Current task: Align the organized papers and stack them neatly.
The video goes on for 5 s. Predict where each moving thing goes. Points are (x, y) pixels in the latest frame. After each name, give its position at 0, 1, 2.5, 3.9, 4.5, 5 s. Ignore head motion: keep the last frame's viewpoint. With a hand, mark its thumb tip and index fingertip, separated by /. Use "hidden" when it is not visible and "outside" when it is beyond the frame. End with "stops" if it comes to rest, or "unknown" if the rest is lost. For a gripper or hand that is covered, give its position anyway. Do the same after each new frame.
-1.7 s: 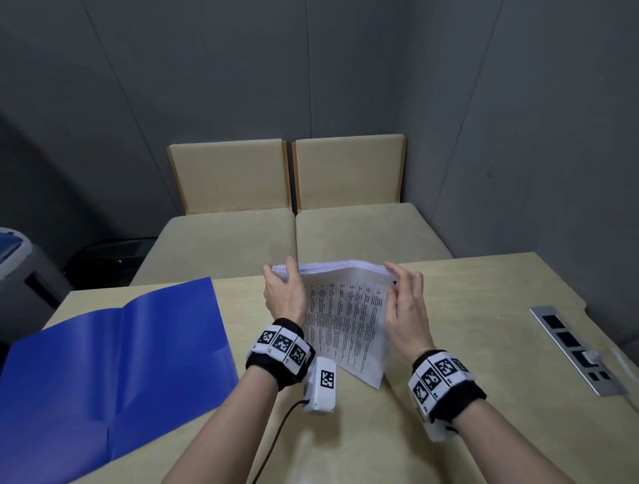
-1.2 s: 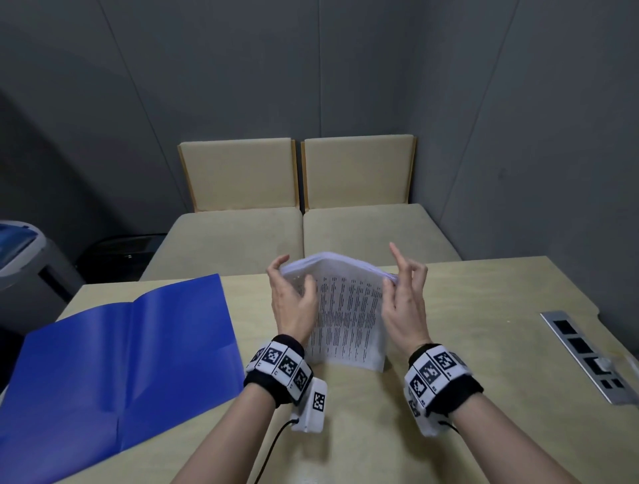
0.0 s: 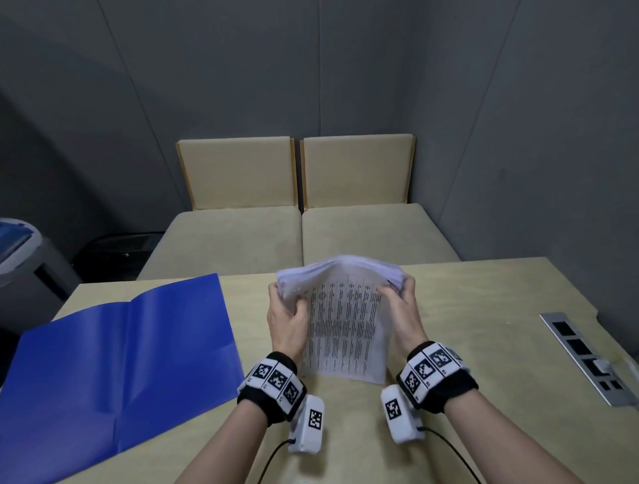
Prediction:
stack of printed papers: (343, 318) (338, 302) (347, 326) (354, 321) (347, 318) (346, 321)
left hand: (300, 301)/(294, 291) (323, 283)/(323, 279) (299, 282)/(291, 293) (320, 290)/(316, 283) (315, 311)/(311, 298) (320, 305)/(316, 289)
right hand: (379, 284)/(389, 273) (385, 287)/(381, 276) (420, 329)/(404, 310) (391, 306)/(387, 293) (388, 285)/(401, 260) (370, 279)/(360, 252)

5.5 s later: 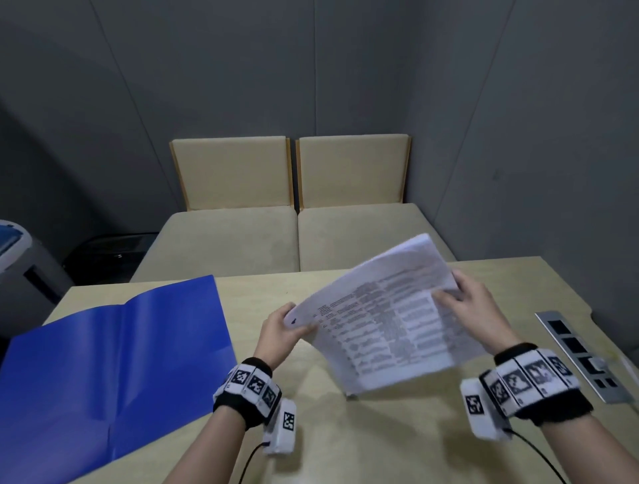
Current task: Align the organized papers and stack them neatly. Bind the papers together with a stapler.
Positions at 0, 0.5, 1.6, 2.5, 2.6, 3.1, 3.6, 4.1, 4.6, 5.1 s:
stack of printed papers: (386, 317) (388, 409) (360, 409) (357, 409) (357, 409) (357, 410) (357, 403) (350, 405) (344, 404) (344, 403)
blue stapler: (393, 299) (393, 299) (393, 299) (393, 299) (393, 299) (393, 299) (391, 299) (326, 294) (317, 309) (310, 311)
left hand: (317, 322)/(309, 315) (330, 398)/(331, 381) (316, 355)/(310, 353) (313, 348)/(317, 341) (312, 346)/(312, 339) (306, 352)/(306, 349) (309, 352)/(308, 351) (308, 353)/(308, 352) (303, 351)/(303, 349) (303, 346)/(303, 345)
right hand: (433, 291)/(426, 280) (438, 415)/(431, 401) (386, 352)/(383, 346) (388, 350)/(377, 340) (388, 350)/(377, 340) (395, 342)/(392, 336) (390, 296)/(399, 305) (315, 305)/(335, 296) (305, 320)/(322, 304) (300, 325)/(315, 308)

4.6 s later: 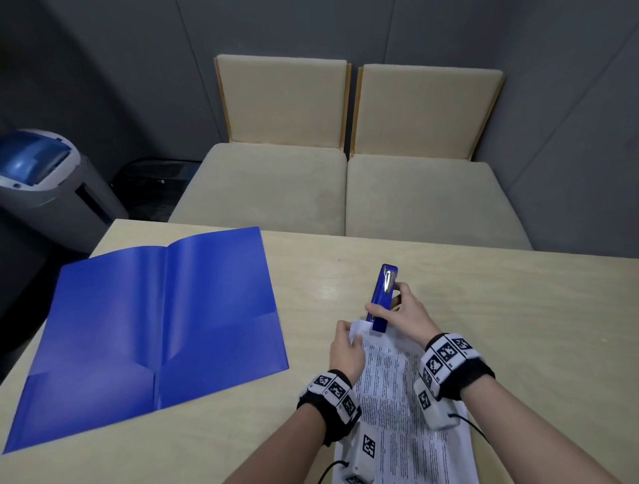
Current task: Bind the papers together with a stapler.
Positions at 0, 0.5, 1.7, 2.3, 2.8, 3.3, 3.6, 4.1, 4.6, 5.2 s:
stack of printed papers: (399, 405) (399, 404) (402, 408) (404, 406) (392, 403) (391, 414) (393, 414) (394, 416) (391, 419) (390, 420)
blue stapler: (383, 296) (373, 296) (356, 293) (363, 284) (389, 286) (403, 297) stops
left hand: (357, 335)/(356, 333) (357, 330)/(357, 329) (361, 333)/(349, 329) (352, 341)/(346, 335) (346, 345)/(344, 338) (349, 345)/(347, 334) (347, 339)/(342, 332) (359, 333)/(349, 328) (352, 340)/(343, 326) (350, 338)/(343, 324)
right hand: (366, 304)/(385, 286) (359, 309)/(375, 289) (350, 289)/(357, 295) (353, 269)/(363, 278) (374, 292)/(394, 277) (452, 360)/(443, 349) (444, 357)/(444, 347) (449, 347)/(442, 339) (450, 353)/(447, 345) (359, 328)/(352, 313)

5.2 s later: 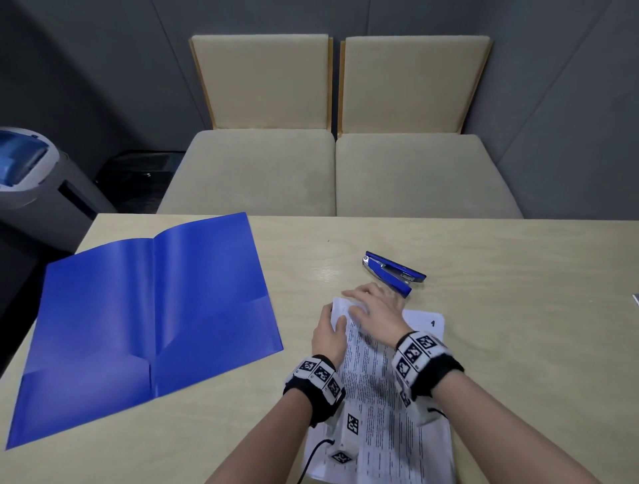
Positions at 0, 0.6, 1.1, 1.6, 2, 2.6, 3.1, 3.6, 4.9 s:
stack of printed papers: (384, 391) (384, 375) (391, 284) (384, 287) (380, 311) (371, 401) (372, 403) (377, 421) (370, 378)
left hand: (342, 316)/(335, 303) (344, 294)/(346, 291) (332, 252)/(331, 247) (325, 257)/(324, 259) (326, 253)/(325, 255) (328, 324)/(331, 321) (330, 321)/(332, 321) (334, 344)/(337, 342) (316, 314)/(319, 315)
right hand: (350, 305)/(342, 291) (434, 315)/(428, 308) (440, 264)/(445, 257) (456, 262)/(443, 228) (457, 247)/(438, 224) (409, 327)/(390, 322) (410, 330)/(393, 324) (417, 353)/(399, 346) (395, 275)/(407, 249)

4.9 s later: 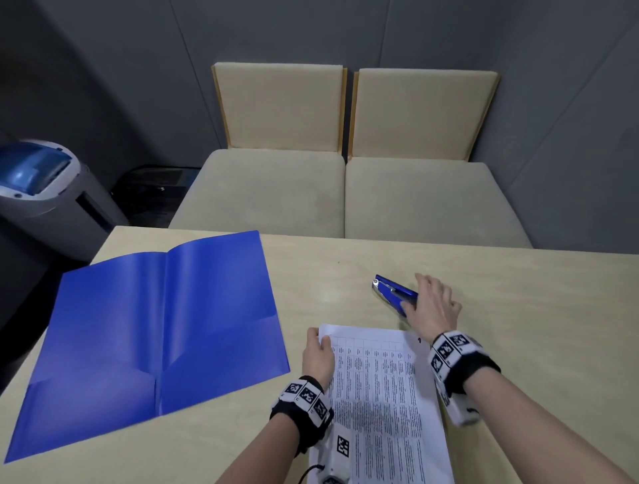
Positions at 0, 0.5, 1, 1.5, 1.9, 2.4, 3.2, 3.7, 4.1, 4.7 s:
blue stapler: (397, 293) (384, 265) (330, 294) (326, 300) (322, 303) (314, 301) (309, 298) (308, 298) (313, 297) (478, 335)
left hand: (325, 337)/(327, 338) (326, 336)/(328, 338) (328, 336)/(329, 338) (328, 336)/(325, 336) (328, 333)/(322, 335) (327, 340)/(320, 338) (334, 339)/(325, 330) (328, 338)/(322, 328) (338, 346)/(319, 318) (333, 330)/(316, 321)
right hand: (405, 300)/(418, 275) (381, 258)/(385, 259) (328, 291)/(326, 287) (322, 295)/(324, 295) (319, 296)/(327, 306) (305, 301)/(321, 308) (303, 303)/(317, 305) (302, 302)/(316, 304) (305, 293)/(315, 299) (470, 341)/(485, 345)

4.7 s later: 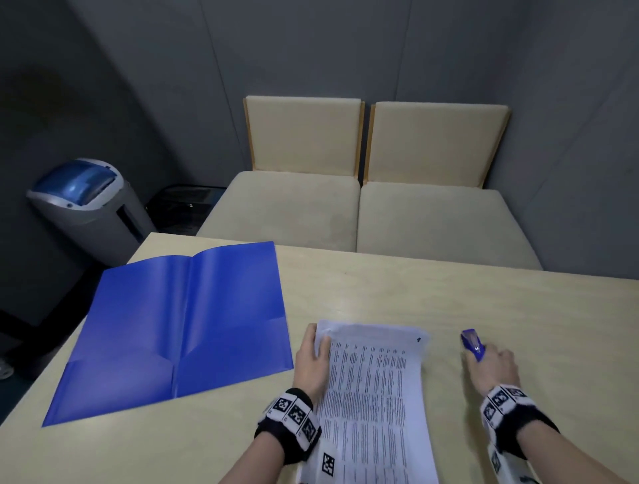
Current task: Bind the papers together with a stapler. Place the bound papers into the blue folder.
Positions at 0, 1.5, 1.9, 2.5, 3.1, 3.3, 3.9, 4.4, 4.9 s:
stack of printed papers: (369, 402) (393, 263) (349, 291) (333, 334) (327, 331) (326, 331) (328, 331) (328, 331) hidden
blue stapler: (474, 346) (493, 376) stops
blue pocket folder: (183, 324) (248, 326) (265, 329) (267, 337) (266, 337) (266, 337) (269, 339) (261, 348) (327, 348)
left hand: (332, 326)/(319, 320) (297, 389)/(307, 357) (317, 358)/(325, 355) (323, 365)/(327, 360) (303, 434)/(326, 365) (303, 436)/(327, 366) (190, 332)/(164, 325) (170, 292)/(187, 307) (322, 383)/(326, 374)
right hand: (467, 352)/(482, 358) (409, 282)/(416, 277) (375, 300)/(371, 286) (364, 332)/(362, 321) (366, 328)/(368, 318) (364, 329)/(368, 317) (352, 365)/(366, 349) (376, 356)/(366, 362) (396, 368)/(389, 374)

